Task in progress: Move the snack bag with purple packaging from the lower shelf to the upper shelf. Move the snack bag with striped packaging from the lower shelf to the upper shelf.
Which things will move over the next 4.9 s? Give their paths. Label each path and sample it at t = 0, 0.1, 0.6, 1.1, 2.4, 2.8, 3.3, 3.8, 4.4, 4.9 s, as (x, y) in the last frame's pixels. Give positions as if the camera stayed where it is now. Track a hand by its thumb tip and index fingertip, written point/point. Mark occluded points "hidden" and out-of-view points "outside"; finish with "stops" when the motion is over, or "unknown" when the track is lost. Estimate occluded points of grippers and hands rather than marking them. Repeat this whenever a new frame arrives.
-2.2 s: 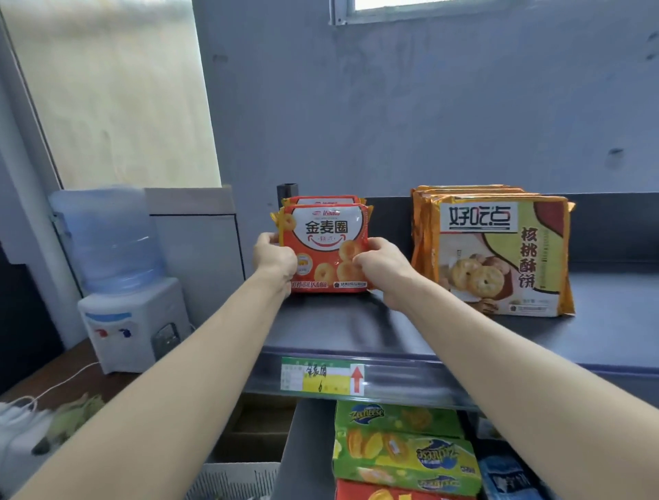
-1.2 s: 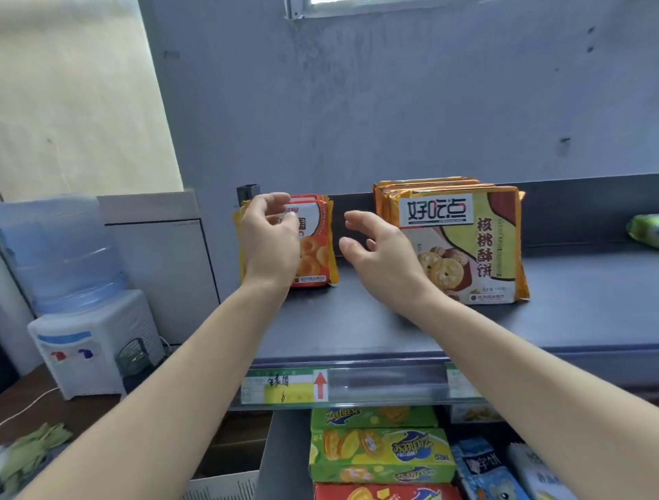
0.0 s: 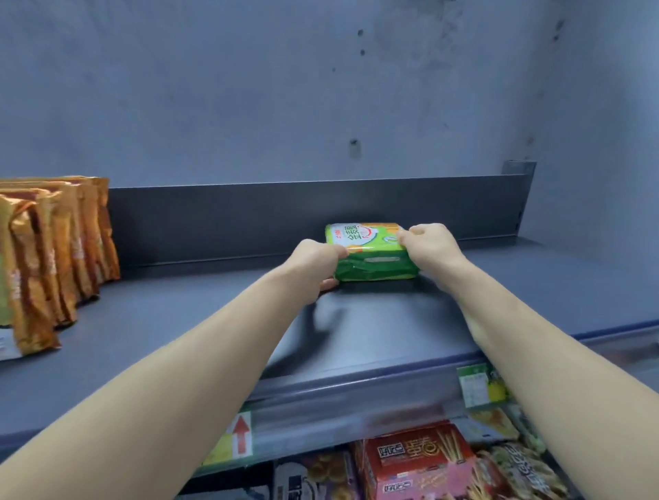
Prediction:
green ring-biscuit pack: (370, 248) (356, 250) (339, 257) (334, 225) outside outside outside stops
purple ring-biscuit pack: (315, 480) (315, 480) (315, 480) (315, 480) (315, 480) (315, 480) (315, 480) (315, 480) (315, 480) (328, 499)
left hand: (345, 252)/(339, 253) (336, 247)/(327, 247) (331, 239)/(287, 251) (311, 247)/(292, 212) outside outside outside outside outside outside
right hand: (400, 234)/(409, 248) (403, 230)/(401, 249) (378, 233)/(387, 241) (371, 224)/(378, 228) outside outside outside outside outside outside/(341, 493)

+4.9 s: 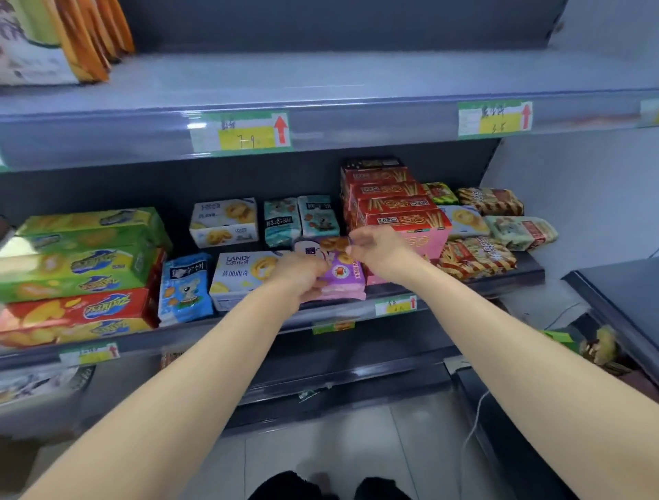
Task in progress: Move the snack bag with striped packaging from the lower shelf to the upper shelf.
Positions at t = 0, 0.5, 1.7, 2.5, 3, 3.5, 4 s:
purple ring-biscuit pack: (334, 267) (326, 271) (275, 259) outside outside outside outside
left hand: (327, 270)/(326, 264) (321, 269)/(317, 273) (292, 253)/(261, 261) outside unknown
right hand: (346, 246)/(348, 231) (322, 245)/(324, 241) (303, 240)/(299, 233) outside outside outside outside

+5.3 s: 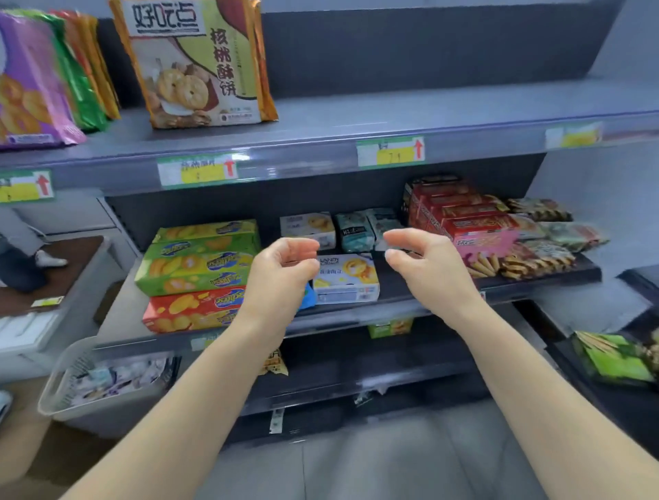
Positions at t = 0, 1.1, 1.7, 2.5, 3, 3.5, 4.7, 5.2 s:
red-and-yellow striped snack bag: (535, 259) (535, 259) (531, 261) (527, 267) (604, 241) outside (621, 21) (598, 34)
left hand: (315, 257)/(322, 244) (487, 241)/(498, 232) (569, 236)/(558, 230) (545, 238)/(536, 237) (620, 222)/(610, 218) outside (627, 28)/(628, 25) (602, 41)/(602, 38)
right hand: (388, 247)/(381, 227) (512, 245)/(508, 232) (576, 254)/(569, 250) (559, 259)/(552, 261) (652, 229)/(645, 226) outside outside (636, 25)/(624, 20)

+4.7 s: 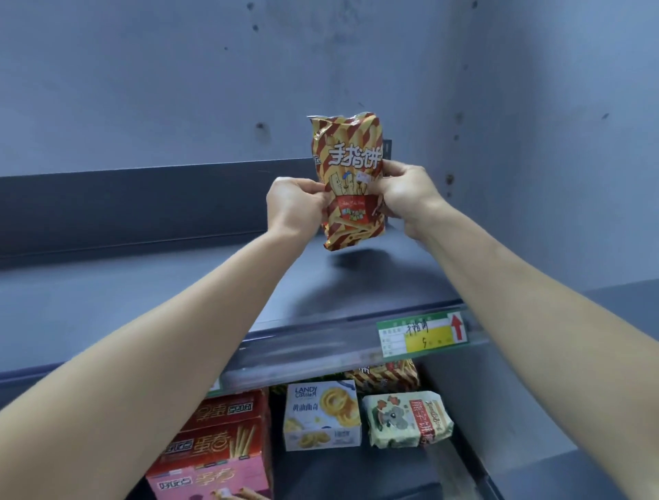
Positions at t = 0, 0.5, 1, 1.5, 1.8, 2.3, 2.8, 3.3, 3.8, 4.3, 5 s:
red-and-yellow striped snack bag: (349, 181) (348, 189) (339, 190) (339, 214) stops
left hand: (329, 196)/(331, 192) (330, 203)/(332, 198) (332, 212)/(339, 195) (344, 201)/(331, 179) (362, 251)/(373, 234) (352, 445)/(373, 419) (360, 433)/(370, 418) (382, 408)/(379, 398) (396, 378)/(386, 377) (389, 381)/(381, 378) (392, 382)/(392, 377)
right hand: (358, 173)/(355, 165) (360, 187)/(356, 179) (354, 210)/(343, 192) (363, 197)/(355, 185) (371, 238)/(352, 230) (413, 411)/(395, 385) (435, 416)/(422, 405) (414, 387)/(410, 392) (395, 365)/(403, 349) (393, 361)/(410, 348) (392, 357)/(402, 357)

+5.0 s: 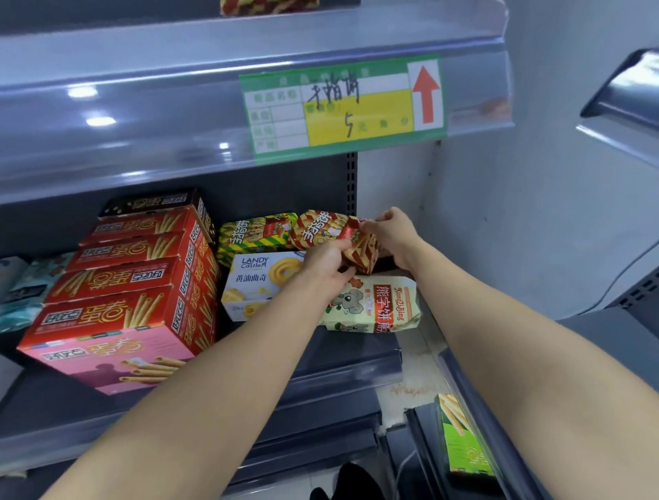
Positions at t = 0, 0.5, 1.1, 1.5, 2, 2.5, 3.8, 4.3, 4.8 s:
red-and-yellow striped snack bag: (336, 237) (308, 244) (216, 337) hidden outside outside outside stops
left hand: (354, 249)/(355, 243) (303, 267)/(290, 244) outside unknown
right hand: (361, 222)/(374, 222) (321, 257)/(345, 260) (130, 429)/(185, 406) unknown

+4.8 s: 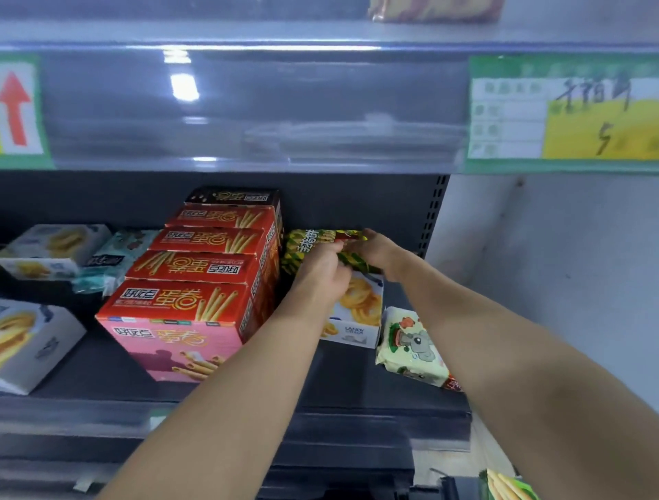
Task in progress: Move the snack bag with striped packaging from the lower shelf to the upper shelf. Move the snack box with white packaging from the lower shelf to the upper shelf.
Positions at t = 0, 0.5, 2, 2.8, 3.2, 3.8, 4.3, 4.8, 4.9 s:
green-and-yellow striped snack bag: (327, 248) (330, 246) hidden outside outside outside outside hidden hidden

